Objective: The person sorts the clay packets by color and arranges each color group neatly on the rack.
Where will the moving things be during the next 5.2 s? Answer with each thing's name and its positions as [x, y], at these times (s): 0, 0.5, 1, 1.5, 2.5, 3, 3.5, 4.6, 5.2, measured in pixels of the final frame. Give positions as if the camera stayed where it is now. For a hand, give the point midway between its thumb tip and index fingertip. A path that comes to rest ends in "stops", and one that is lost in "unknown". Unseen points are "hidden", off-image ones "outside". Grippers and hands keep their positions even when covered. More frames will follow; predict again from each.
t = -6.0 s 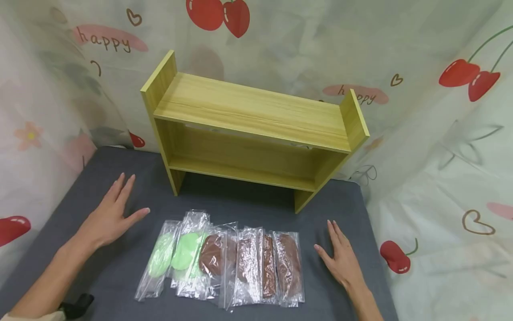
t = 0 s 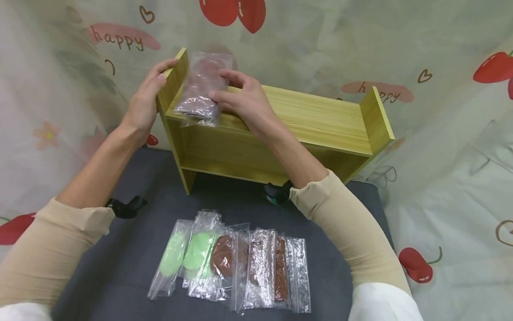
right hand: [214, 86] [208, 91] [209, 92] [211, 90] [255, 126] [275, 155] [290, 178] [290, 226] [280, 245]

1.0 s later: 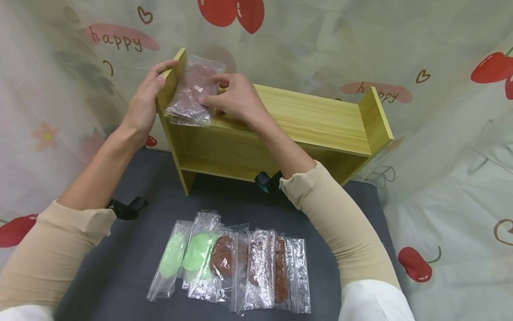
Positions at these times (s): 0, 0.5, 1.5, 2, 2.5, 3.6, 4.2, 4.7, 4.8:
right hand: [207, 93] [210, 90] [254, 127] [275, 155] [290, 178] [289, 227] [279, 246] [274, 255] [272, 255]

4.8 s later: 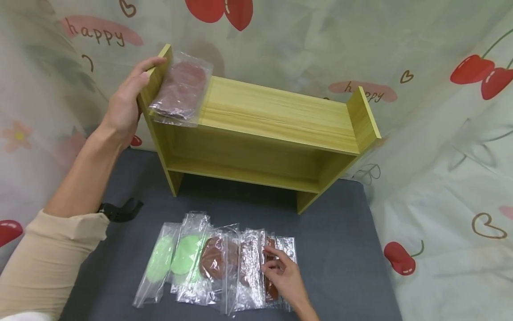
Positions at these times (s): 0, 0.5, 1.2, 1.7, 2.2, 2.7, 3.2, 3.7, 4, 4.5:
brown clay packet in clear bag: [248, 267] [248, 267] [247, 268] [245, 266] [245, 256] [248, 244] [252, 224] [252, 204] [253, 188] [254, 159]
right hand: [263, 254] [255, 260] [243, 262] [245, 260] [247, 252] [249, 239] [256, 219] [255, 204] [258, 193] [261, 163]

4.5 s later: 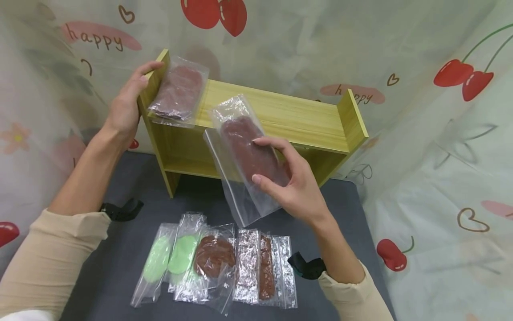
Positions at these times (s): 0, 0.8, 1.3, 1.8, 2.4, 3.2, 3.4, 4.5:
brown clay packet in clear bag: [248, 157] [230, 93] [219, 75] [215, 91] [211, 98] stops
right hand: [255, 161] [237, 95] [225, 74] [224, 83] [218, 95] [222, 98] [226, 100] [254, 159]

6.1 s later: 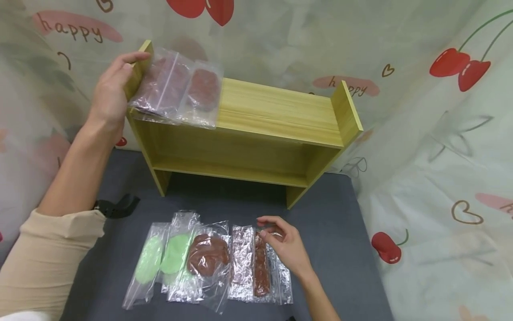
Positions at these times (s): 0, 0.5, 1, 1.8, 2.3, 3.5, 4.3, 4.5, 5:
brown clay packet in clear bag: [241, 261] [241, 261] [241, 261] [242, 263] [241, 261] [242, 236] [239, 218] [238, 213] [240, 197]
right hand: [259, 224] [260, 241] [256, 252] [243, 258] [240, 257] [245, 229] [243, 213] [244, 208] [246, 193]

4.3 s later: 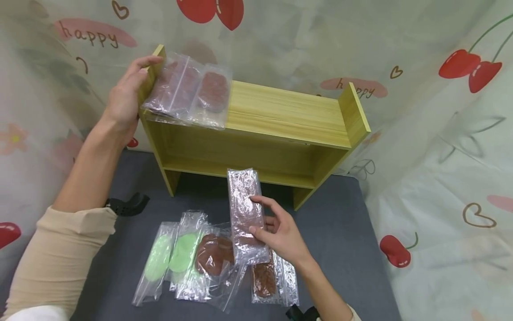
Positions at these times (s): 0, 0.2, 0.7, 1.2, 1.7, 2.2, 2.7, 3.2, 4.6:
brown clay packet in clear bag: [248, 217] [247, 211] [249, 195] [260, 166] [261, 133] [256, 113] [248, 101] stops
right hand: [250, 213] [252, 207] [254, 192] [265, 165] [265, 132] [261, 111] [253, 99] [250, 98] [268, 110]

